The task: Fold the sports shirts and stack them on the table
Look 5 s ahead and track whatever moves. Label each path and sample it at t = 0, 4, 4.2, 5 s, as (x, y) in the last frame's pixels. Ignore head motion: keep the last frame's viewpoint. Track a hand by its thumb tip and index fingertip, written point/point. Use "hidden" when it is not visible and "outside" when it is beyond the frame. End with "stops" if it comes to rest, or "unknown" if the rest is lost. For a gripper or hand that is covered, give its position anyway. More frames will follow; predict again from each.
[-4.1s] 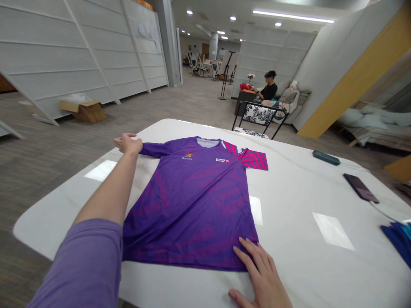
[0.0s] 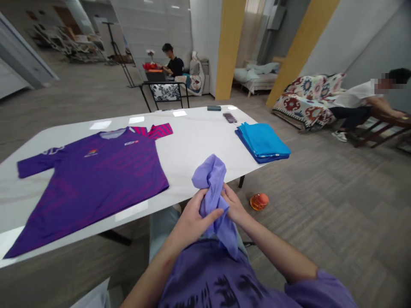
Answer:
lavender Li-Ning sports shirt: (214, 198) hidden (31, 233) (104, 169)
right hand: (215, 189)/(207, 185) (57, 206)/(85, 203) (45, 87)/(80, 102) (145, 131)/(149, 130)

